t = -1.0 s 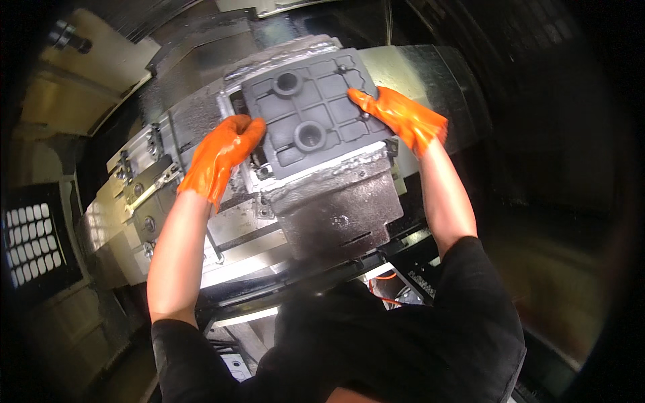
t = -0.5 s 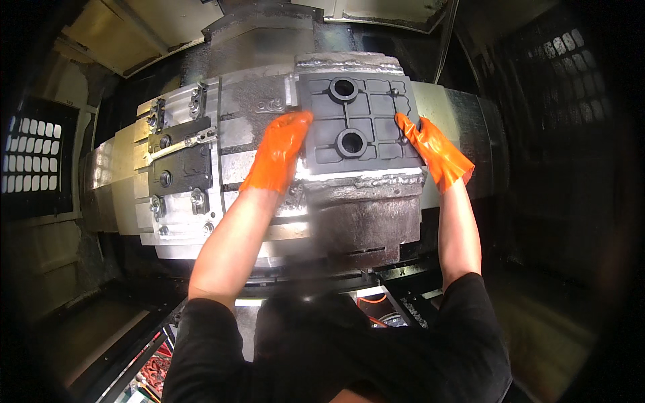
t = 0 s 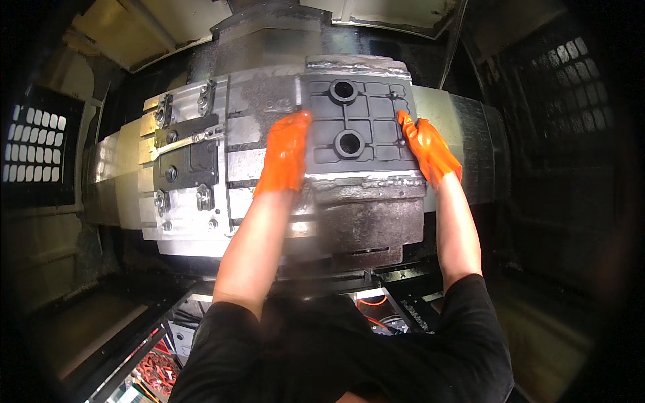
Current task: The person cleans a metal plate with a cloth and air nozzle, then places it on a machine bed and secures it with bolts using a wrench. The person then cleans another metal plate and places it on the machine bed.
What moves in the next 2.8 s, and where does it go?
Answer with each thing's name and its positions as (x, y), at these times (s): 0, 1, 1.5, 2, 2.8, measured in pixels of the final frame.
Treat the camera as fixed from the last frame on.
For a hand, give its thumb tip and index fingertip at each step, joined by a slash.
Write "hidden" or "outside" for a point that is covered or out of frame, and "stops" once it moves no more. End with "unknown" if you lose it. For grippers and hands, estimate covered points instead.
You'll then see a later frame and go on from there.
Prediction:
left hand: (305, 114)/(308, 115) (368, 243)/(372, 234) (364, 241)/(370, 230) (366, 238)/(375, 226) (372, 241)/(380, 227)
right hand: (398, 114)/(410, 130) (398, 69)/(390, 63) (408, 78)/(401, 75) (413, 163)/(406, 149) (309, 148)/(297, 136)

